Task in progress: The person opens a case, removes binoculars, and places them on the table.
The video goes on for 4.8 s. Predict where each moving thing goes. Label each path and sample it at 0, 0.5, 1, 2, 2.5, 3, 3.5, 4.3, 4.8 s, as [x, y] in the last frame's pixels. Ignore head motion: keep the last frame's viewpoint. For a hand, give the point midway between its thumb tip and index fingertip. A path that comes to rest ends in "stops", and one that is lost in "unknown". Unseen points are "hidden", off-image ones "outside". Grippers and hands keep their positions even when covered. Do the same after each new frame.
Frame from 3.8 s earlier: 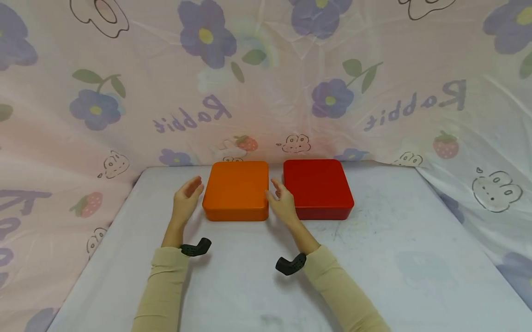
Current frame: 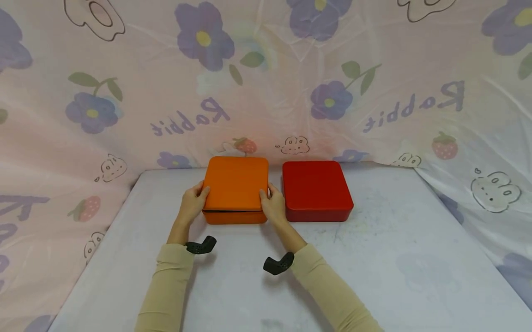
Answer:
orange square lid: [236, 182] [234, 180] [232, 182] [228, 194] [221, 200] [215, 206] [209, 210] [198, 223] [191, 228]
left hand: [207, 184] [204, 183] [202, 184] [198, 197] [189, 198] [182, 201] [174, 205] [164, 216] [156, 222]
right hand: [266, 186] [267, 184] [267, 185] [262, 198] [258, 204] [252, 212] [246, 217] [235, 230] [229, 235]

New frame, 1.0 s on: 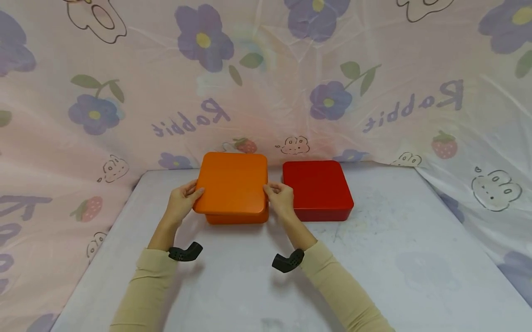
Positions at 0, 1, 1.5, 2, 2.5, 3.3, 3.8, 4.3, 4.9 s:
orange square lid: [232, 182] [228, 194] [221, 199] [215, 205] [209, 210] [198, 222] [192, 227] [184, 234] [176, 241]
left hand: [202, 184] [198, 197] [190, 198] [182, 201] [175, 205] [165, 216] [157, 222] [148, 228] [140, 235]
right hand: [267, 185] [263, 197] [258, 204] [252, 212] [246, 217] [235, 229] [229, 235] [222, 241] [214, 247]

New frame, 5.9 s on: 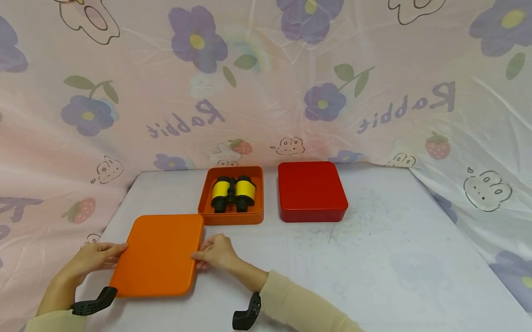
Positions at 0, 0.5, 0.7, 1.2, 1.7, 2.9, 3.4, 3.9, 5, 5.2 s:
orange square lid: [158, 255] [156, 259] [153, 259] [151, 260] [148, 261] stops
left hand: [124, 250] [121, 254] [119, 255] [118, 259] [118, 261] [117, 262] [116, 251] [127, 239] [185, 210] [192, 206]
right hand: [195, 259] [191, 263] [189, 263] [185, 265] [182, 264] [181, 262] [181, 263] [188, 255] [204, 226] [213, 217]

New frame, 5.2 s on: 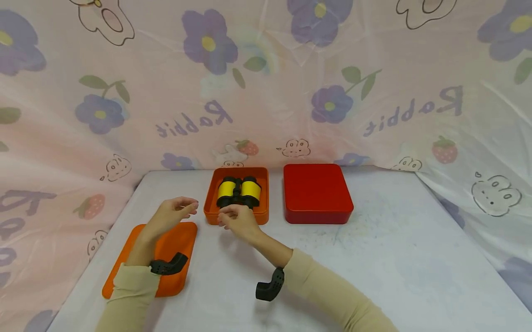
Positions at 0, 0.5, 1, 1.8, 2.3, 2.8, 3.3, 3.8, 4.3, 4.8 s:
left hand: [199, 204] [210, 194] [215, 188] [221, 183] stops
right hand: [219, 216] [240, 197] [249, 187] [255, 183] stops

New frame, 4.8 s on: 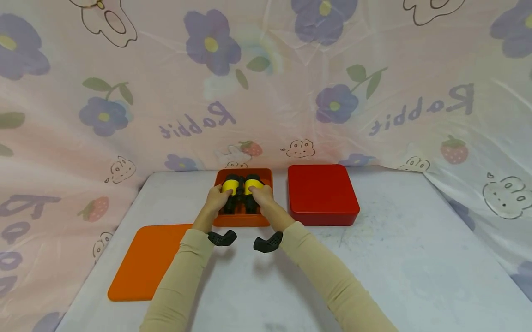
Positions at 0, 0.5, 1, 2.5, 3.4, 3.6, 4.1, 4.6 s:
yellow and black binoculars: [242, 191] [239, 186] [236, 183] [236, 185] [235, 188] [235, 190] [234, 192] [233, 197]
left hand: [227, 187] [225, 182] [222, 180] [219, 181] [216, 184] unknown

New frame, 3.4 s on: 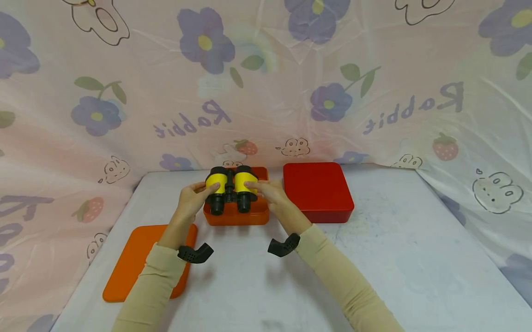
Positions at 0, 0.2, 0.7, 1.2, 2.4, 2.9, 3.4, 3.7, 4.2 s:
yellow and black binoculars: [230, 186] [230, 188] [229, 191] [228, 196] [229, 211] [229, 217] [229, 226] [229, 229] [229, 236]
right hand: [252, 183] [252, 184] [252, 187] [252, 191] [254, 208] [254, 215] [253, 225] [252, 231] [253, 236]

